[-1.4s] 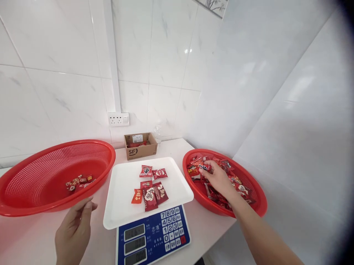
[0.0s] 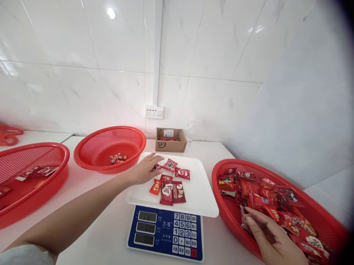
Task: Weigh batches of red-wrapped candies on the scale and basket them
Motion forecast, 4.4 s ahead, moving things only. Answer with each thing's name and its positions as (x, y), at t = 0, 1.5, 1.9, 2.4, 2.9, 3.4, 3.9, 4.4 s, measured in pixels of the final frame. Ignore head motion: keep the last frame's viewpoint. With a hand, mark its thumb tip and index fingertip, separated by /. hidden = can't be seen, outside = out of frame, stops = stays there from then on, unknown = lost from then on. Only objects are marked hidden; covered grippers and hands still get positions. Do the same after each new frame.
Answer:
red candy packet with dark lettering: (157, 168) (149, 166) (149, 166) (149, 166) (149, 166) (149, 166) (149, 166) hidden
left hand: (160, 168)/(163, 158) (180, 170)/(187, 171) (180, 174)/(184, 172) (180, 185)/(180, 168) (182, 188)/(180, 168) (181, 186)/(179, 171) (179, 184)/(178, 170) (167, 171)/(171, 171)
right hand: (249, 219)/(246, 212) (242, 219)/(240, 210) (243, 220)/(240, 210) (242, 220)/(240, 210) (241, 219)/(239, 210) stops

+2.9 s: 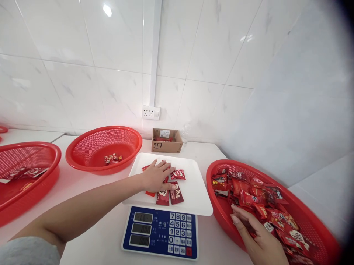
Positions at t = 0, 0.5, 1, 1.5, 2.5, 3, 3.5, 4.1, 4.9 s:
red candy packet with dark lettering: (146, 169) (146, 169) (146, 169) hidden hidden hidden hidden (148, 173) (199, 237)
left hand: (178, 188)/(176, 169) (177, 187)/(175, 171) (176, 184)/(174, 171) (163, 172)/(167, 171) (167, 172)/(166, 170) (169, 174)/(168, 167) (172, 189)/(173, 170) (151, 174)/(154, 168) (201, 264)/(207, 238)
right hand: (234, 217)/(232, 209) (233, 217)/(231, 209) (233, 217)/(231, 209) (233, 216)/(230, 209) (232, 217)/(230, 209) (232, 216)/(230, 209) (231, 216)/(229, 208) (231, 216)/(229, 208) (202, 237)/(188, 206)

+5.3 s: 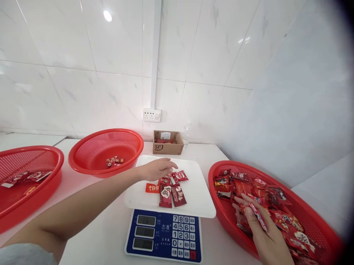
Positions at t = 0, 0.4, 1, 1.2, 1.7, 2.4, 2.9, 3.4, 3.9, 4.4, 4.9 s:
red candy packet with dark lettering: (258, 216) (249, 218) (246, 217) (246, 217) (245, 218) stops
red candy packet with black-and-white label: (160, 170) (154, 171) (155, 174) (155, 174) (156, 177) stops
red candy packet with white pattern: (180, 177) (180, 177) (180, 177) (182, 174) (163, 169) (164, 166) stops
maroon candy packet with cream lettering: (179, 196) (179, 196) (179, 196) (179, 196) (179, 196) (184, 182) (178, 174) (179, 180) (177, 182) stops
left hand: (172, 169)/(177, 170) (156, 167)/(155, 168) (171, 176)/(179, 174) (175, 176)/(184, 179) (167, 169)/(170, 167) (186, 181)/(185, 176) (178, 181)/(174, 172) (179, 184)/(172, 177) (172, 180)/(172, 166) unknown
right hand: (245, 206)/(240, 195) (236, 209)/(233, 196) (234, 208)/(230, 196) (235, 209)/(230, 197) (234, 209)/(229, 198) stops

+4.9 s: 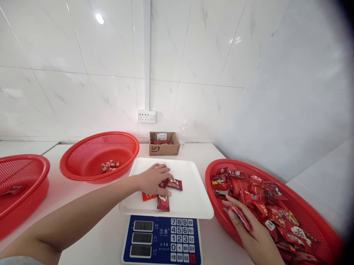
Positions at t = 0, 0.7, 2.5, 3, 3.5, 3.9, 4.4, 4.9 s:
red candy packet with dark lettering: (241, 218) (242, 219) (230, 210) (220, 203) (220, 205) stops
right hand: (230, 210)/(226, 198) (230, 209)/(226, 198) (221, 204)/(220, 196) (218, 203)/(216, 190) (221, 206)/(216, 190) (222, 208)/(215, 190) (224, 210)/(215, 191) (224, 211)/(215, 192)

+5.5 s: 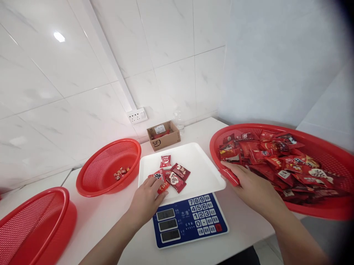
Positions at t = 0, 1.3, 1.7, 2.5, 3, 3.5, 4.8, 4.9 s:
red plastic colander basket: (33, 228) (33, 228) (33, 228) (33, 228) (33, 228) (33, 228) (15, 218) (26, 207)
left hand: (164, 190)/(164, 187) (159, 188)/(166, 188) (156, 181)/(159, 173) (160, 187)/(162, 176) (159, 179)/(165, 175) (167, 177)/(170, 166) (60, 208)/(65, 202) (58, 209)/(68, 198)

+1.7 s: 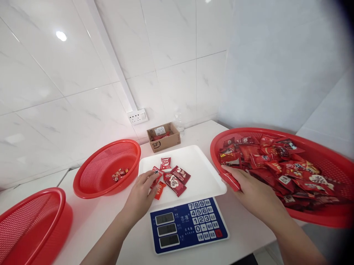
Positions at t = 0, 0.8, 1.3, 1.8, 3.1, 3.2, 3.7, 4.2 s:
red plastic colander basket: (30, 227) (30, 227) (30, 227) (30, 227) (10, 219) (22, 208) (100, 171) (107, 167)
red candy packet with black-and-white label: (157, 174) (158, 185) (162, 180) (164, 179) (155, 180) stops
left hand: (156, 184)/(159, 175) (160, 190)/(162, 179) (159, 182)/(165, 178) (167, 180)/(170, 169) (56, 210)/(62, 204) (54, 211)/(65, 200) (71, 196)/(85, 184) (116, 185)/(119, 178)

